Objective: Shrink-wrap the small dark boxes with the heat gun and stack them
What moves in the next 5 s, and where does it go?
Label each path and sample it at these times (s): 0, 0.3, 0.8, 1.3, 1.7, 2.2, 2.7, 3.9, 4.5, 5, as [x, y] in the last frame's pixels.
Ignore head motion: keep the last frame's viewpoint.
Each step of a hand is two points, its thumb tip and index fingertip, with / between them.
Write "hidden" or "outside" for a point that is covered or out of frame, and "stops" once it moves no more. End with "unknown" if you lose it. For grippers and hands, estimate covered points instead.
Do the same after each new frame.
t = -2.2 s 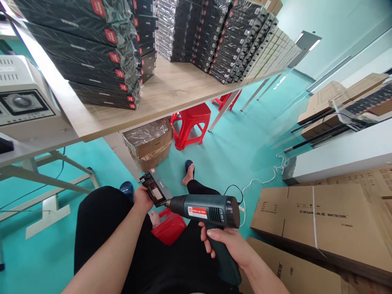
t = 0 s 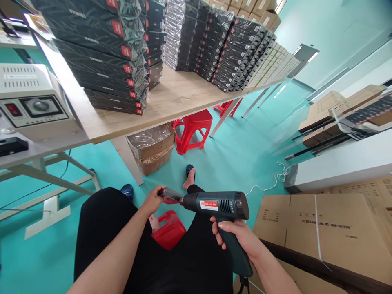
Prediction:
dark teal heat gun: [220, 207] [220, 198] [215, 223] [232, 206] [230, 204] [224, 205] [208, 203] [219, 200] [221, 196] [216, 205]
small dark product box: [171, 196] [166, 200] [154, 193] [172, 195] [173, 194] [174, 195] [169, 196] [173, 193] [172, 195] [169, 195]
left hand: [163, 199]/[167, 190] [160, 198]/[162, 194] [151, 181]/[163, 184] [167, 198]/[168, 191] [164, 198]/[170, 190] [163, 199]/[170, 189] [161, 201]/[171, 192] [161, 199]/[169, 189] stops
right hand: [218, 219]/[211, 218] [217, 211]/[210, 208] [217, 241]/[209, 239] [231, 218]/[223, 217] [229, 215]/[220, 214] [221, 217]/[214, 216] [205, 220]/[198, 217] [216, 214]/[210, 212] [215, 208]/[210, 208] [215, 216]/[209, 215]

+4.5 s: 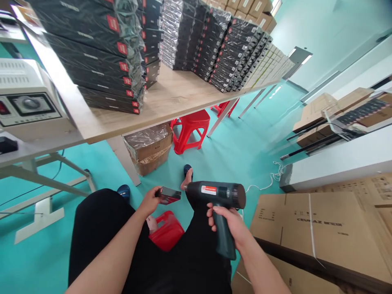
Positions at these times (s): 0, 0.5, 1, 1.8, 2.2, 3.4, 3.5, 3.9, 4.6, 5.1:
dark teal heat gun: [218, 196] [212, 205] [209, 195] [204, 223] [206, 230] [198, 219] [202, 209] [195, 206] [199, 204] [194, 206]
small dark product box: [168, 195] [166, 196] [161, 205] [155, 199] [152, 198] [154, 198] [155, 198] [148, 191] stops
left hand: [160, 198]/[164, 192] [159, 199]/[164, 192] [156, 197]/[158, 197] [150, 193]/[152, 190] [153, 185]/[162, 189] unknown
right hand: [212, 208]/[207, 208] [211, 217]/[205, 215] [208, 209]/[201, 207] [204, 240]/[197, 237] [213, 250]/[203, 245] [205, 238]/[198, 236] [206, 226]/[198, 225] [195, 220]/[187, 220] [198, 216]/[191, 214] [189, 222]/[183, 225]

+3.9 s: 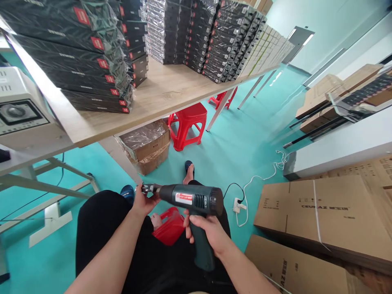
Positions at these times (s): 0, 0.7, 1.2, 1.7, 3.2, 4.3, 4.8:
dark teal heat gun: [195, 202] [199, 200] [193, 202] [202, 194] [207, 210] [198, 178] [191, 180]
small dark product box: [150, 189] [151, 188] [149, 190] [151, 188] [152, 193] [159, 201] [159, 203]
left hand: [144, 184]/[149, 189] [142, 185]/[148, 187] [141, 185]/[147, 187] [138, 185]/[145, 184] [145, 190]/[146, 186] [155, 184]/[163, 186] [154, 186]/[161, 186]
right hand: [194, 216]/[187, 216] [197, 211]/[192, 209] [188, 218]/[184, 221] [197, 206]/[191, 204] [208, 228]/[200, 224] [197, 194]/[193, 193] [192, 194]/[187, 192]

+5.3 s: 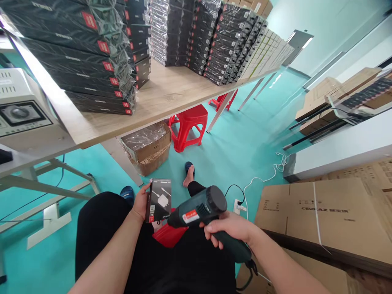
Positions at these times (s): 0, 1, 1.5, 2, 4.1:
dark teal heat gun: [201, 210] [219, 200] [218, 195] [206, 190] [232, 197]
small dark product box: [159, 201] [159, 200] [153, 197] [179, 88] [164, 98]
small dark product box: hidden hidden outside outside [178, 193]
left hand: [153, 185]/[159, 187] [150, 194]/[152, 190] [145, 196]/[148, 190] [177, 100]/[186, 86] [177, 200]/[176, 192]
right hand: [207, 226]/[202, 225] [218, 211]/[210, 212] [220, 208]/[215, 208] [200, 170]/[198, 169] [231, 212]/[224, 212]

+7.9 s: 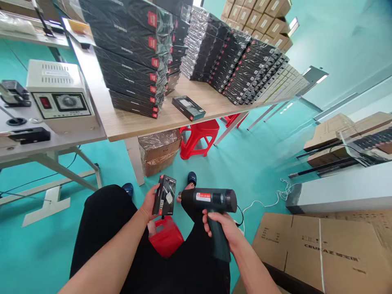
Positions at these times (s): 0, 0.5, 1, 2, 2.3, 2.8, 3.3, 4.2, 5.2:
dark teal heat gun: [212, 202] [202, 201] [214, 211] [216, 191] [216, 190] [214, 210] [207, 210] [196, 207] [221, 222]
small dark product box: [165, 196] [165, 195] [164, 191] [168, 201] [167, 199] [167, 197] [157, 190] [149, 190] [159, 192]
left hand: [161, 184]/[170, 191] [160, 185]/[169, 189] [156, 183]/[166, 184] [165, 188]/[173, 193] [163, 187]/[171, 192] [161, 185]/[171, 189] [153, 182]/[161, 185] [154, 183]/[158, 187] [154, 193]/[156, 188]
right hand: [210, 214]/[205, 213] [201, 218]/[195, 215] [210, 229]/[204, 225] [210, 202]/[205, 200] [213, 203]/[208, 201] [213, 229]/[207, 226] [206, 226]/[199, 222] [192, 225]/[186, 222] [218, 238]/[210, 233]

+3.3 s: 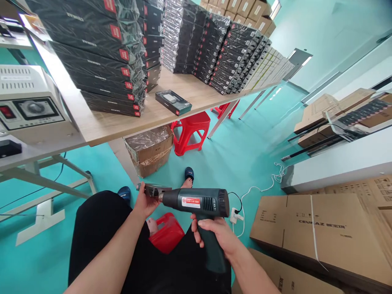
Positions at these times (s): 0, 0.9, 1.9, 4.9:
dark teal heat gun: [201, 204] [190, 203] [216, 213] [205, 226]
small dark product box: [153, 191] [144, 191] [155, 192] hidden
left hand: [147, 183]/[156, 185] [149, 184]/[153, 188] [149, 194]/[152, 189] unknown
right hand: [201, 219]/[194, 216] [186, 221]/[181, 218] [215, 229]/[206, 226] [203, 244]/[196, 240]

